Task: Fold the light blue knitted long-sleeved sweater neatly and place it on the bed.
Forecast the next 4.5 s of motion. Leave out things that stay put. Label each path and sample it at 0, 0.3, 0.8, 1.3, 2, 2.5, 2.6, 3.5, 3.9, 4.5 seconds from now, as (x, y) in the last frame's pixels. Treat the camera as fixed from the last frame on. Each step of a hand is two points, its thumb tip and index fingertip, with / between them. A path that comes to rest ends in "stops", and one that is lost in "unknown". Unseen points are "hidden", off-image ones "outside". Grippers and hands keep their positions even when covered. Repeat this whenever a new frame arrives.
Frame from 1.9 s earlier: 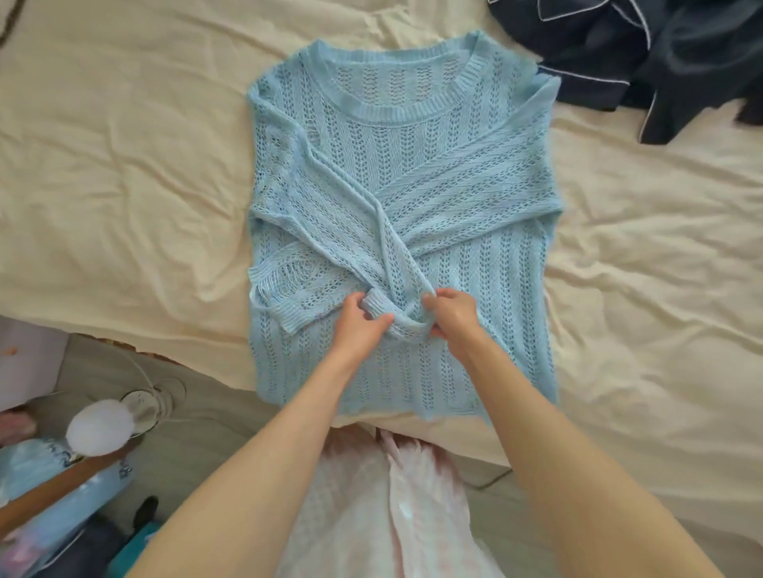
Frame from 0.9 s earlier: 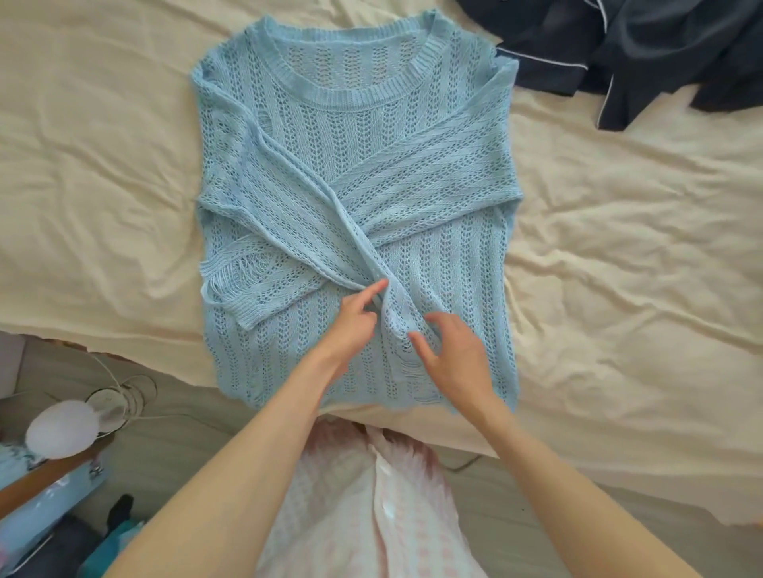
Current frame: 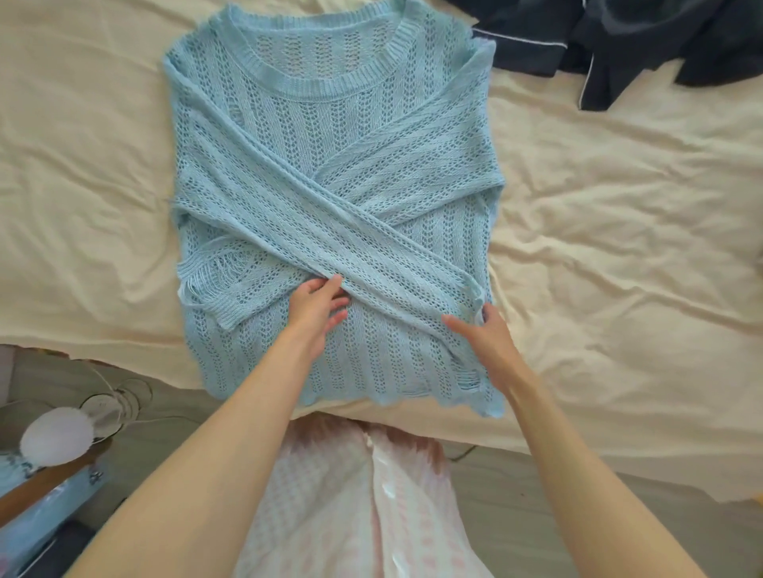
light blue knitted sweater: (336, 205) (335, 207) (338, 213) (339, 197) (323, 207) (332, 244) (329, 242) (338, 267) (342, 254) (338, 252)
left hand: (339, 277)/(339, 280) (329, 289)/(335, 289) (238, 262)/(240, 256) (187, 230)/(190, 229) (173, 285)/(178, 290) (229, 420)/(231, 413) (229, 427)/(233, 423) (160, 465)/(180, 450) (282, 395)/(296, 392) (247, 397)/(253, 397)
right hand: (443, 311)/(456, 302) (481, 348)/(473, 343) (466, 266)/(480, 257) (271, 223)/(264, 194) (328, 332)/(329, 294) (486, 386)/(511, 380) (484, 382)/(491, 384) (525, 426)/(515, 418) (460, 389)/(443, 396) (474, 392)/(466, 388)

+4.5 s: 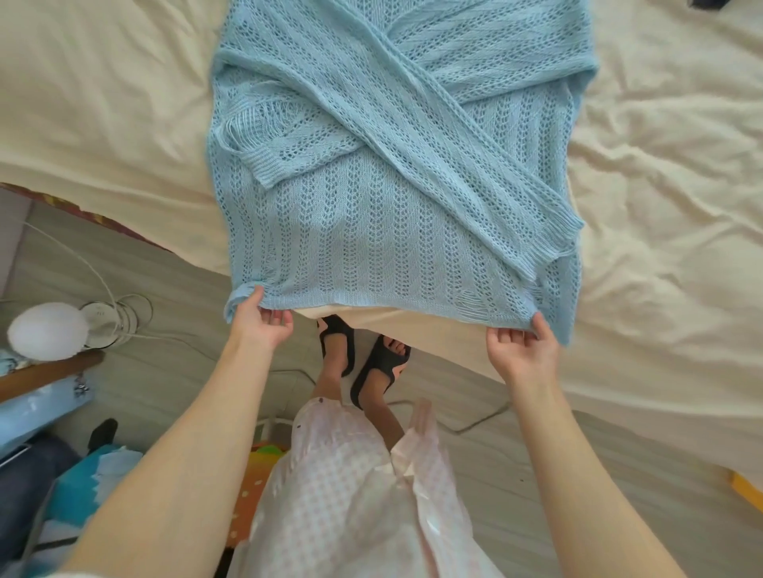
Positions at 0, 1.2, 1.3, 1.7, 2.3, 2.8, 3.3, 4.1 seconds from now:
light blue knitted sweater: (399, 119) outside outside outside outside outside outside outside
left hand: (267, 283)/(274, 286) outside outside outside (309, 45)/(307, 33) (234, 42)/(245, 75) outside (431, 49)/(450, 26)
right hand: (524, 308)/(516, 303) outside outside outside (448, 63)/(453, 57) (475, 52)/(488, 33) (446, 25)/(438, 34) (589, 59)/(599, 56)

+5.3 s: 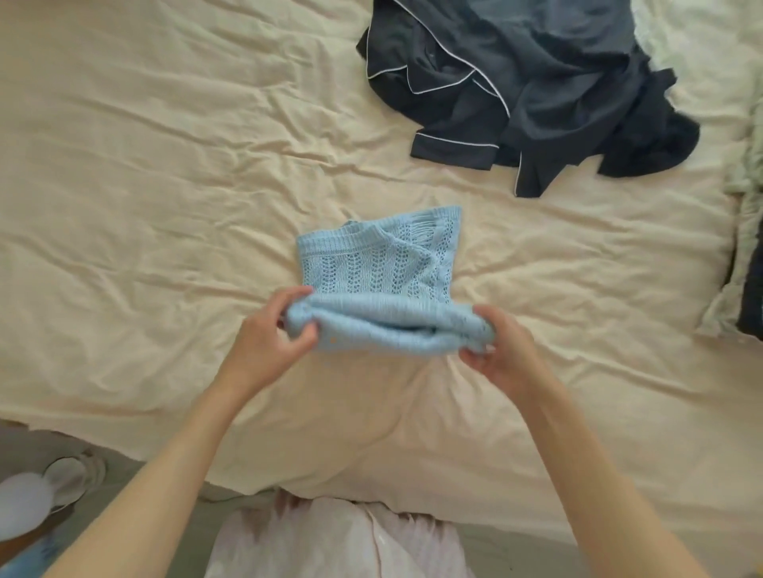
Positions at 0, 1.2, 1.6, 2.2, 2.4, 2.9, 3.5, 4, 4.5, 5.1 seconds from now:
light blue knitted sweater: (384, 288) (376, 259) (375, 259) (376, 294) (382, 360) outside outside outside outside outside
left hand: (317, 326)/(316, 293) (303, 232)/(282, 219) (309, 237)/(313, 244) (307, 268)/(305, 265) (306, 330)/(307, 322) outside outside outside outside outside
right hand: (468, 308)/(467, 314) (458, 230)/(456, 239) (433, 242)/(432, 252) (443, 285)/(439, 281) (466, 366)/(459, 355) outside outside outside outside outside

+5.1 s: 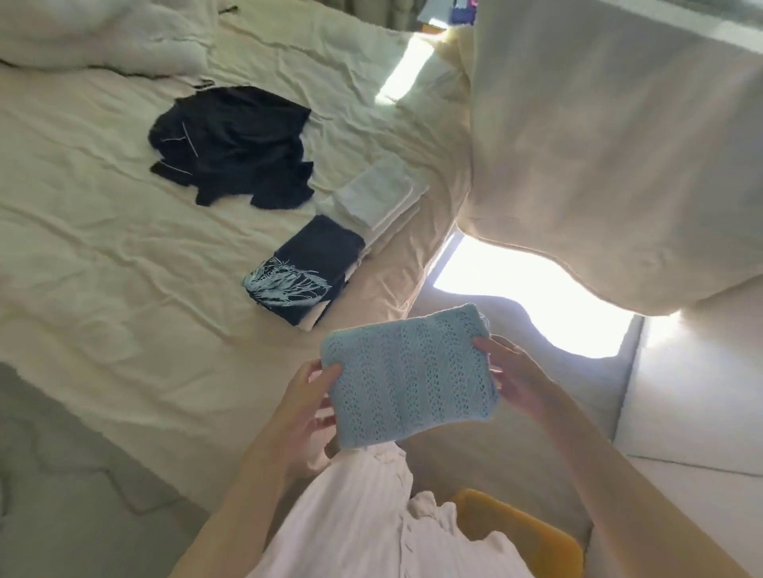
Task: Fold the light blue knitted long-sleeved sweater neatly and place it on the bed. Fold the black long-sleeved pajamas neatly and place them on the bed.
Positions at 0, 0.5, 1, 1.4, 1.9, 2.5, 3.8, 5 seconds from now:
light blue knitted sweater: (410, 375) (327, 247) (303, 260) (305, 261) (300, 265) stops
left hand: (340, 363)/(337, 363) (263, 255)/(261, 257) (253, 285)/(230, 291) (311, 271)/(279, 253) (297, 337)/(266, 332) outside outside (107, 205)/(119, 182)
right hand: (472, 340)/(464, 338) (362, 198)/(361, 204) (326, 212)/(327, 199) (320, 246)/(304, 231) (310, 277)/(283, 261) (206, 558)/(167, 525) outside (159, 162)/(178, 147)

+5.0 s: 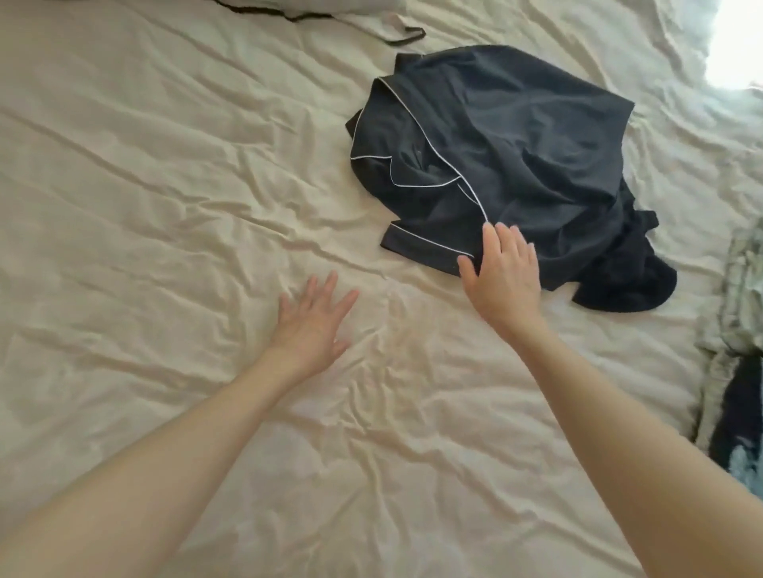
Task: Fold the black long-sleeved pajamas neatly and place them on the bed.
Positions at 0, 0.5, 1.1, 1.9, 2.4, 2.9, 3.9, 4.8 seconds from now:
black pajama shirt with white piping: (495, 164) (490, 163) (509, 215) hidden hidden hidden outside hidden
left hand: (347, 334)/(353, 281) (348, 333)/(354, 280) (449, 343)/(468, 333) unknown
right hand: (464, 255)/(493, 220) (489, 211)/(481, 223) (597, 413)/(589, 456) unknown

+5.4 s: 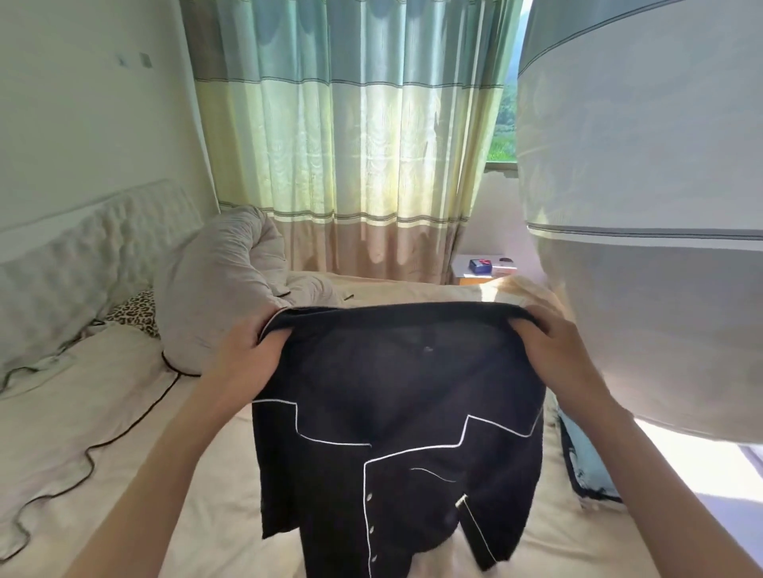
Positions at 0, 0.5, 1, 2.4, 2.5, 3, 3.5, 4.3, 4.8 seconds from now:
black pajama shirt with white piping: (393, 447) (342, 476) (341, 464) (327, 489) stops
left hand: (290, 314)/(304, 326) (225, 279)/(223, 305) (288, 363)/(284, 374) (249, 459)/(245, 465) (239, 462)/(238, 469) (220, 494)/(229, 501) (187, 532)/(199, 519) (218, 475)/(216, 485) (200, 457)/(196, 463)
right hand: (509, 311)/(492, 314) (465, 279)/(475, 309) (379, 357)/(380, 367) (304, 474)/(309, 457) (305, 473)/(309, 455) (285, 478)/(291, 459) (268, 534)/(277, 498) (273, 517)/(282, 490) (284, 526)/(292, 505)

